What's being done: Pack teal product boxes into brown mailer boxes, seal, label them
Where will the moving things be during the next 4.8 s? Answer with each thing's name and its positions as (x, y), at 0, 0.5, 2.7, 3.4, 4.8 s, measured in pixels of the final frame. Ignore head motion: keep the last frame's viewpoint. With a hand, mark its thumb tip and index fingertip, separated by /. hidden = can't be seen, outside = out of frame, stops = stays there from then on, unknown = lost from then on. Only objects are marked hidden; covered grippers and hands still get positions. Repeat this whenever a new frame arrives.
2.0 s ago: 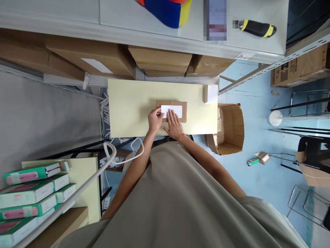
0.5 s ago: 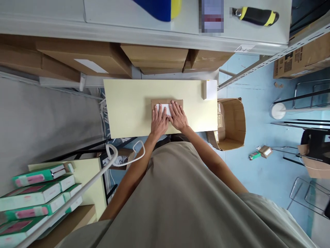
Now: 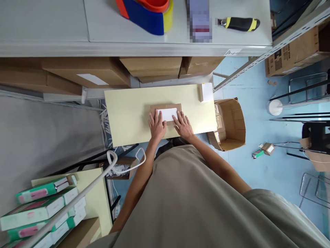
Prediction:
sealed brown mailer box: (166, 114) (172, 116) (215, 136) (215, 136) hidden
white shipping label: (167, 114) (166, 116) (215, 136) (215, 136) hidden
left hand: (164, 122)/(160, 111) (159, 129)/(151, 122) (223, 138)/(223, 138) (206, 129)/(205, 128) (83, 191)/(87, 185)
right hand: (176, 126)/(173, 115) (181, 129)/(184, 119) unknown

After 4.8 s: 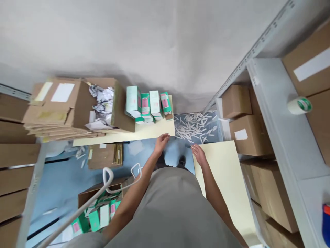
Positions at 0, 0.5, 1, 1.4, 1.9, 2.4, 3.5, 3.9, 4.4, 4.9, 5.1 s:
teal product box: (166, 103) (166, 103) (170, 113) (171, 127) (174, 133) (199, 153) (229, 198) (238, 203) (238, 205) (242, 206) (243, 201)
left hand: (169, 136)/(170, 135) (150, 121)/(152, 120) (154, 121)/(155, 121) (163, 128)/(162, 122) (168, 125)/(168, 121) unknown
right hand: (196, 145)/(193, 144) (166, 114)/(168, 118) (169, 126)/(168, 129) (175, 138)/(175, 141) (177, 143)/(180, 144) (213, 166)/(210, 164) (265, 235)/(254, 223) (282, 245)/(269, 226) outside/(273, 235) (284, 239)/(273, 223) (277, 228)/(275, 219)

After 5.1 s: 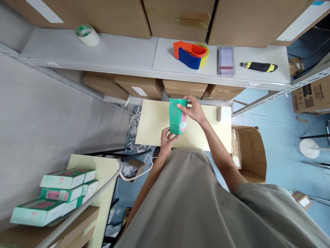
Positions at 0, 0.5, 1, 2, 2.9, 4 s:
teal product box: (178, 116) (179, 119) (177, 118) (176, 119) (173, 121) (177, 122)
left hand: (178, 135)/(171, 128) (176, 138)/(171, 134) (172, 137)/(167, 132) (173, 138)/(168, 133) (169, 138)/(165, 135) (174, 140)/(169, 138)
right hand: (179, 105)/(182, 100) (183, 104)/(183, 102) (182, 104)/(184, 101) (179, 107)/(183, 102) (175, 110)/(174, 103) (179, 108)/(179, 106)

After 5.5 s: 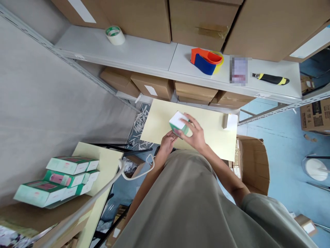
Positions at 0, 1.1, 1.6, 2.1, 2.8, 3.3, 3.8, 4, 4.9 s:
teal product box: (179, 124) (180, 129) (167, 127) (155, 114) stops
brown mailer box with white patches and old tape: hidden hidden hidden hidden outside outside outside outside (133, 174)
left hand: (178, 136)/(177, 129) (179, 116)/(176, 115) (163, 133)/(160, 133) (147, 125)/(145, 126) (72, 239)/(78, 230) outside outside outside (100, 184)/(103, 174)
right hand: (179, 131)/(179, 120) (190, 129)/(184, 137) (168, 120)/(173, 119) (154, 116)/(155, 116) (116, 184)/(122, 180) outside outside outside (156, 187)/(165, 175)

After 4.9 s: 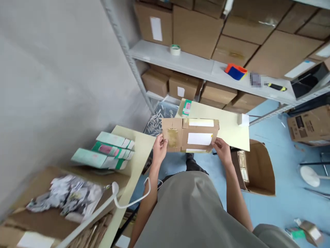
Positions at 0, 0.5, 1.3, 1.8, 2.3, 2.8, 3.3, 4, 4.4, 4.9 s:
brown mailer box with white patches and old tape: (190, 135) (218, 114) (220, 106) (219, 112) (218, 115) (218, 114) (218, 116) (219, 113) (219, 114) (230, 105)
left hand: (167, 139)/(166, 134) (201, 115)/(201, 113) (211, 104)/(204, 104) (209, 115)/(208, 115) (209, 122)/(210, 120) (209, 121)/(207, 116) (205, 120)/(207, 112) (206, 116)/(206, 115) (205, 116)/(207, 114) (231, 79)/(232, 72)
right hand: (211, 142)/(212, 139) (227, 124)/(227, 124) (228, 105)/(226, 112) (228, 114)/(225, 120) unknown

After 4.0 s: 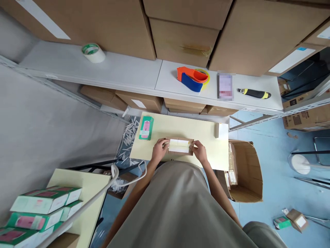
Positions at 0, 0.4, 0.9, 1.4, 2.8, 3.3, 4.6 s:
brown mailer box with white patches and old tape: (179, 146) (178, 149) (176, 160) (176, 160) (176, 150) (174, 150) (181, 146)
orange and blue tape dispenser: (193, 79) (193, 79) (192, 77) (187, 109) (177, 154) (185, 150) (182, 147)
left hand: (167, 144)/(169, 142) (168, 144)/(169, 141) (182, 104)/(181, 92) (176, 135)/(175, 130) (168, 147)/(170, 148) (158, 145)/(160, 146) (168, 138)/(170, 138)
right hand: (191, 146)/(192, 145) (191, 144)/(190, 143) (191, 85)/(192, 75) (184, 117)/(189, 115) (177, 160)/(182, 157) (184, 155)/(190, 153) (178, 154)/(187, 151)

